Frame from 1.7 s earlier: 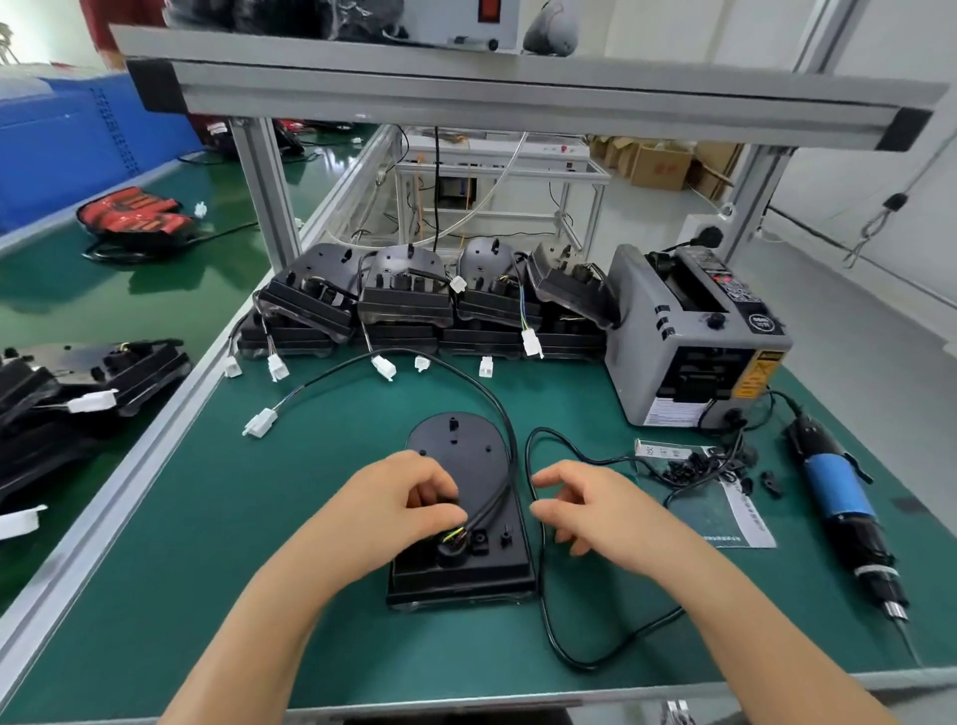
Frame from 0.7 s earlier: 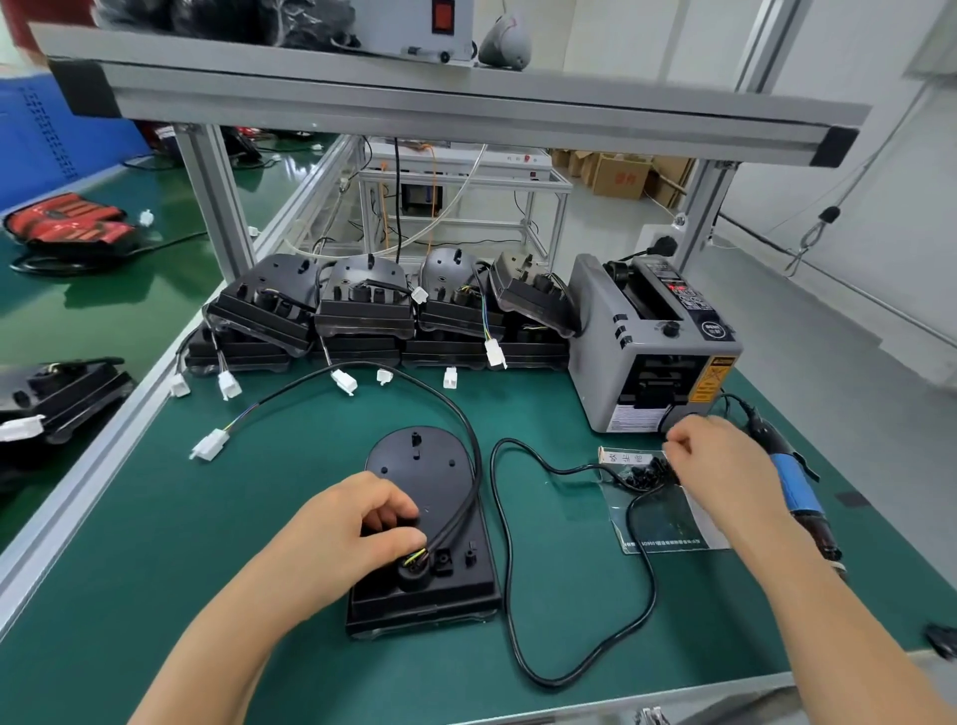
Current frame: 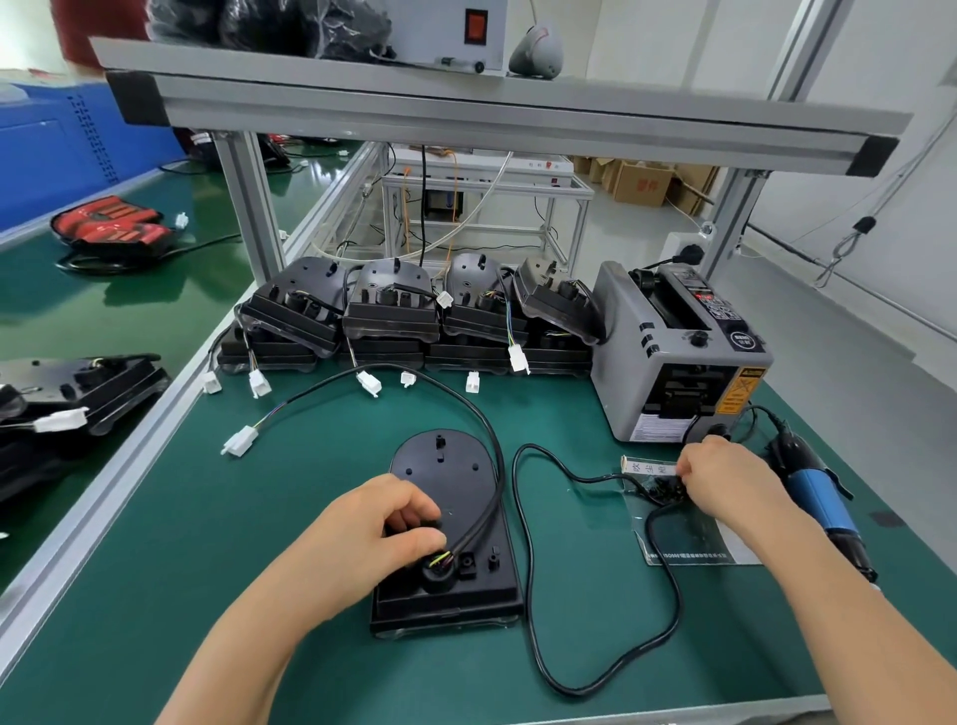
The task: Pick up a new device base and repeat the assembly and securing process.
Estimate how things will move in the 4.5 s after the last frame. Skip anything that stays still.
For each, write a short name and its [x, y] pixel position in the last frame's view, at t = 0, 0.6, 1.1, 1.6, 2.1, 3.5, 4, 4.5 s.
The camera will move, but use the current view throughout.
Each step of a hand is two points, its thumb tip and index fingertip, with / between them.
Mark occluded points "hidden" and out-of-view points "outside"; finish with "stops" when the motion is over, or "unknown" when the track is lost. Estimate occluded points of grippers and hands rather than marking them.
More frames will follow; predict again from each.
small black cable clamp: hidden hidden [515, 482] [486, 509] [483, 504] [467, 555] [461, 542] [456, 544]
left hand: [439, 533]/[441, 521] [440, 532]/[440, 523] [489, 500]/[500, 495] [477, 509]/[478, 506] [470, 504]/[472, 502] [454, 558]/[448, 560] [456, 559]/[458, 543] [456, 564]/[454, 541]
right hand: [697, 467]/[683, 463] [684, 450]/[679, 452] [520, 487]/[520, 479] [484, 522]/[490, 517] [481, 518]/[480, 514] [466, 555]/[485, 559] [459, 548]/[480, 547] [450, 532]/[466, 539]

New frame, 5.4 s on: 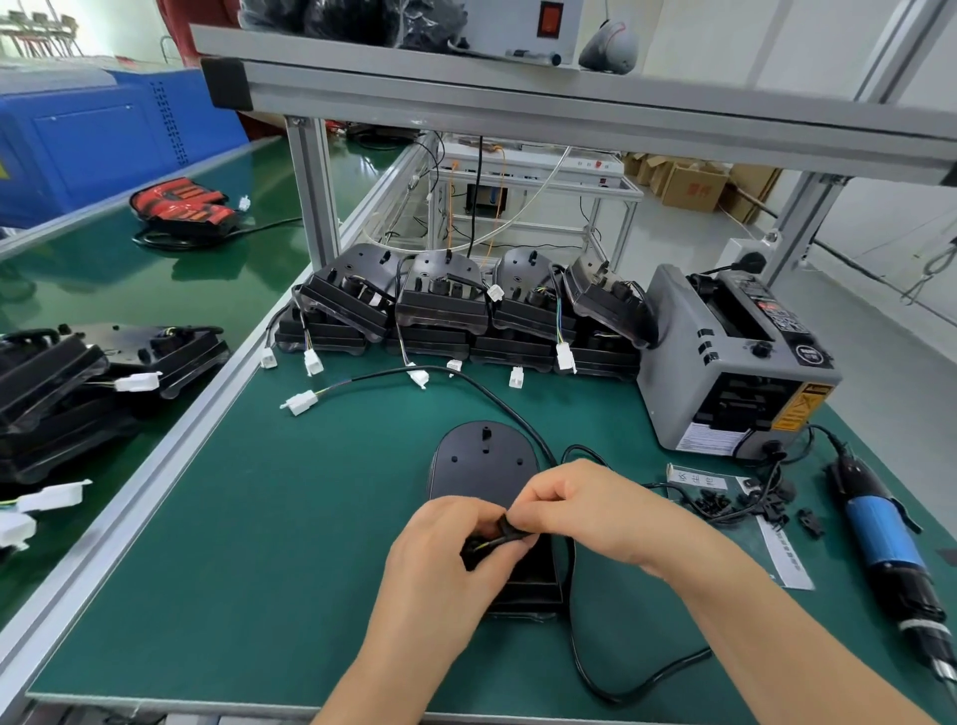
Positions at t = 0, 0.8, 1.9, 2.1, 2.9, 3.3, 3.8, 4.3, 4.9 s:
left hand: [533, 545]/[525, 531] [491, 531]/[493, 566] [493, 546]/[496, 574] [493, 547]/[495, 577] [496, 543]/[493, 574] [495, 546]/[502, 573] [490, 551]/[498, 573] [504, 572]/[507, 572] [501, 569]/[496, 570]
right hand: [503, 514]/[508, 535] [499, 537]/[516, 560] [713, 488]/[706, 486] [708, 485]/[704, 485] [616, 485]/[618, 495] [513, 543]/[518, 552] [497, 542]/[501, 543] [502, 546]/[513, 552] [499, 553]/[518, 555]

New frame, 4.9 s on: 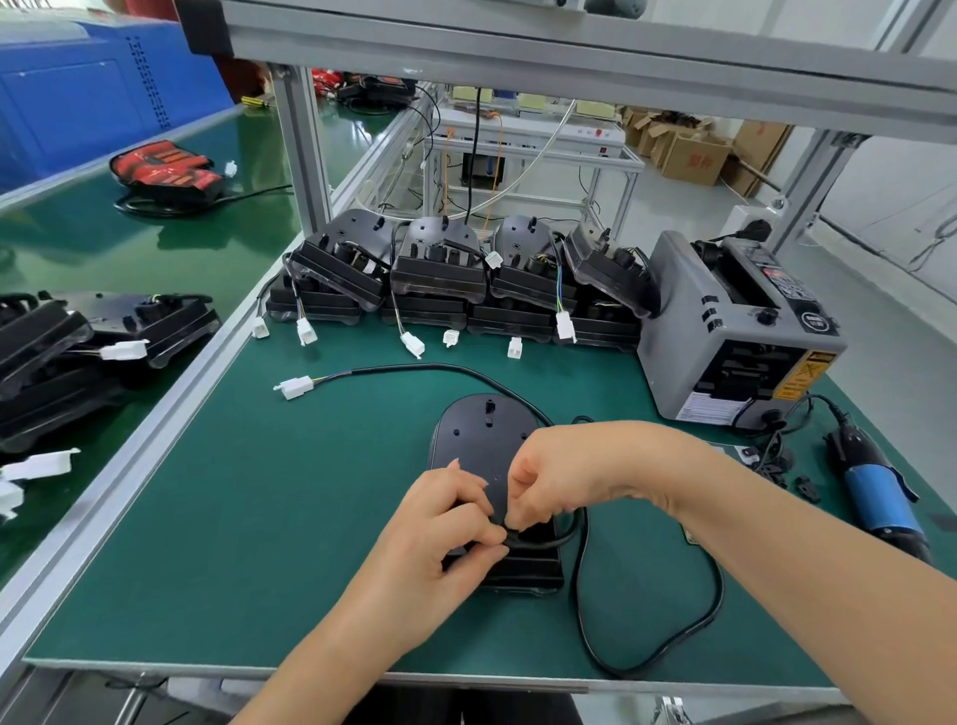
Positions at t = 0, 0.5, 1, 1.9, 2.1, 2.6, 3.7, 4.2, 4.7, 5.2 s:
left hand: [501, 535]/[496, 536] [493, 539]/[498, 533] [471, 552]/[495, 537] [485, 535]/[493, 533] [492, 533]/[496, 535] [480, 552]/[497, 538] [498, 531]/[502, 529] [489, 538]/[505, 532] stops
right hand: [498, 519]/[518, 521] [493, 516]/[514, 513] [499, 522]/[505, 520] [513, 532]/[527, 534] [515, 531]/[524, 531] [503, 522]/[519, 527] [502, 512]/[520, 519] [498, 517]/[513, 519] [501, 512]/[514, 513] [813, 406]/[832, 436]

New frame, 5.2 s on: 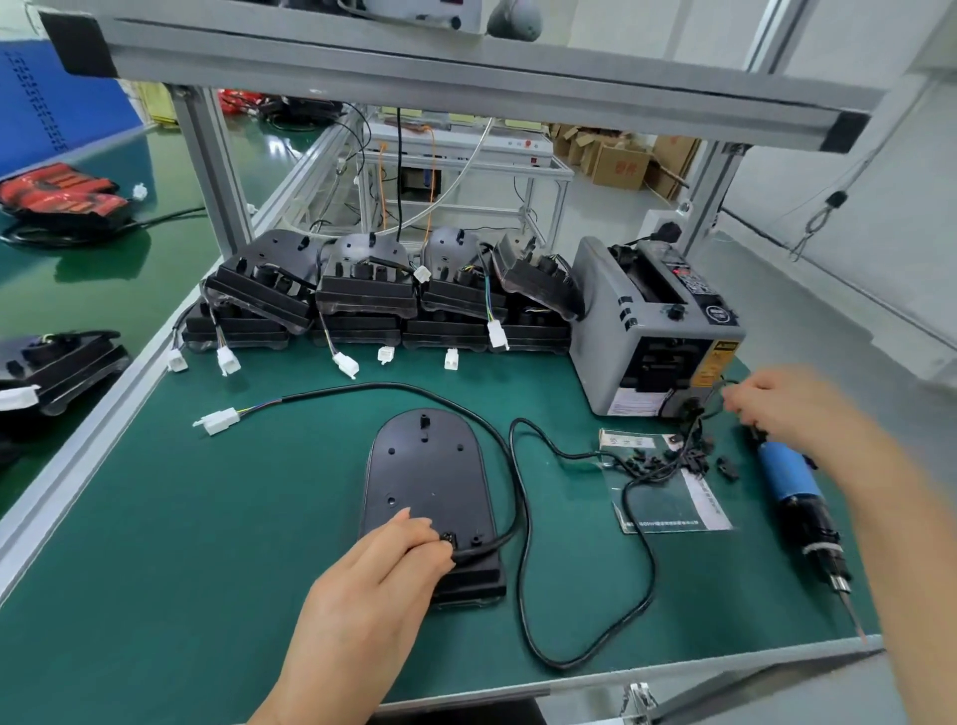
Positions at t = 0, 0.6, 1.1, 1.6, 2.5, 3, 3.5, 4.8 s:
blue and black electric screwdriver: [796, 483] [805, 489] [739, 397] [519, 343] [421, 358] [412, 358] [421, 361] [733, 475]
right hand: [722, 392]/[740, 418] [760, 475]/[793, 472] [734, 323]/[701, 352] [548, 280]/[554, 300] [465, 304]/[463, 307] [423, 319]/[427, 330] [423, 321]/[425, 331] [713, 423]/[742, 440]

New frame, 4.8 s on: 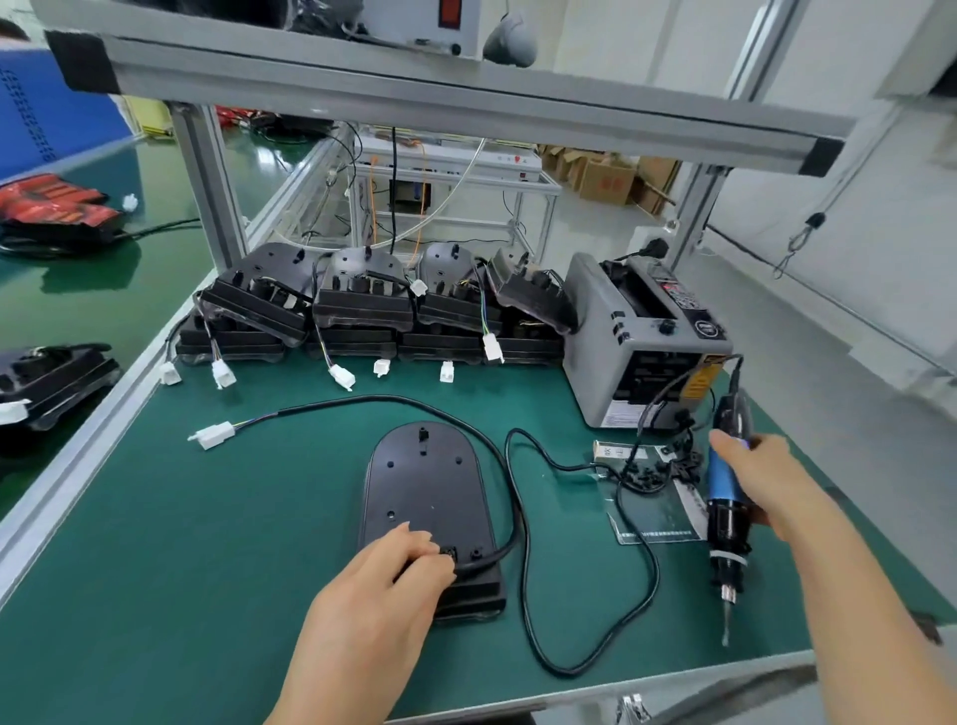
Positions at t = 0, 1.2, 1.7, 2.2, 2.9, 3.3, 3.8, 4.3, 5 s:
small piece of tape: hidden hidden hidden hidden hidden [648, 379] [401, 510] [384, 519] [384, 518]
left hand: [435, 579]/[444, 572] [434, 577]/[444, 570] [438, 572]/[441, 576] [442, 572]/[444, 576] [449, 576]/[447, 577] [458, 582]/[462, 577] [369, 506]/[386, 464] [366, 513]/[370, 458] [384, 512]/[370, 458]
right hand: [703, 434]/[731, 451] [713, 458]/[747, 445] [721, 433]/[720, 452] [661, 379]/[658, 390] [661, 371]/[660, 375] [650, 379]/[666, 391] [402, 502]/[415, 510] [391, 505]/[404, 522] [388, 504]/[400, 519]

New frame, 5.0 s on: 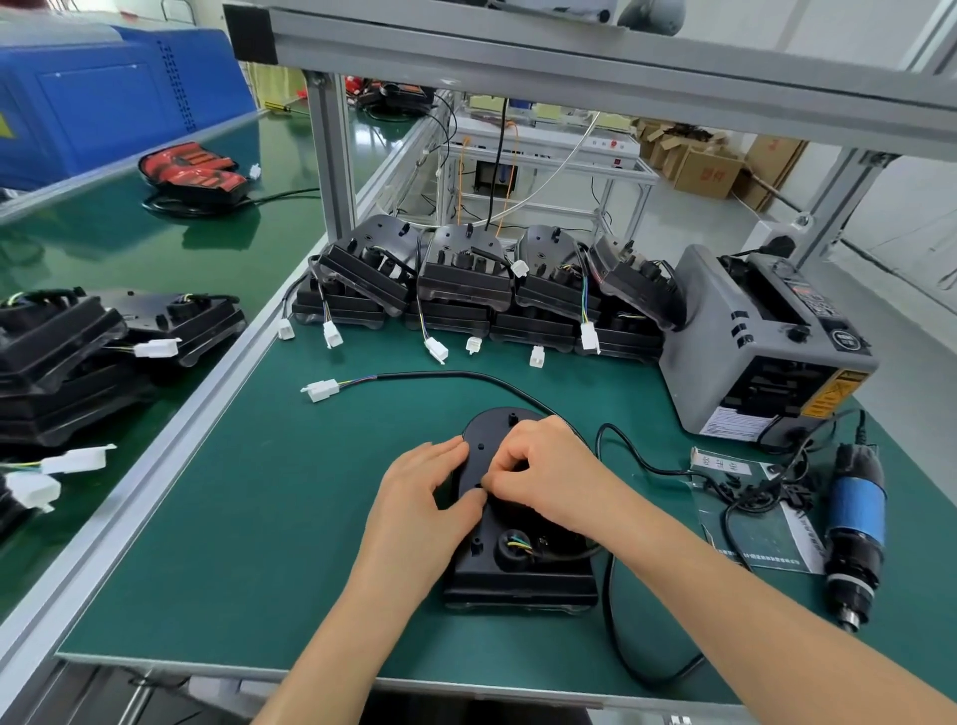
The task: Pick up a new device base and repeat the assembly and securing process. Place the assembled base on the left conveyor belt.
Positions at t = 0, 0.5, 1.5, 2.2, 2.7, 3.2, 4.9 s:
black device base with cable: [514, 519] [514, 519] [514, 519] [516, 508] [516, 484] [476, 457] outside
small piece of tape: [483, 490] [488, 498] [488, 498] [486, 495] [482, 461] hidden hidden
left hand: [475, 485]/[465, 431] [478, 458]/[469, 419] [365, 393]/[370, 373] [478, 493]/[496, 508] [467, 504]/[507, 523] [451, 497]/[454, 504] outside
right hand: [481, 478]/[495, 494] [519, 463]/[489, 466] [567, 590]/[557, 498] [544, 556]/[547, 465] [552, 511]/[541, 461] [521, 481]/[495, 447] [349, 404]/[343, 333]

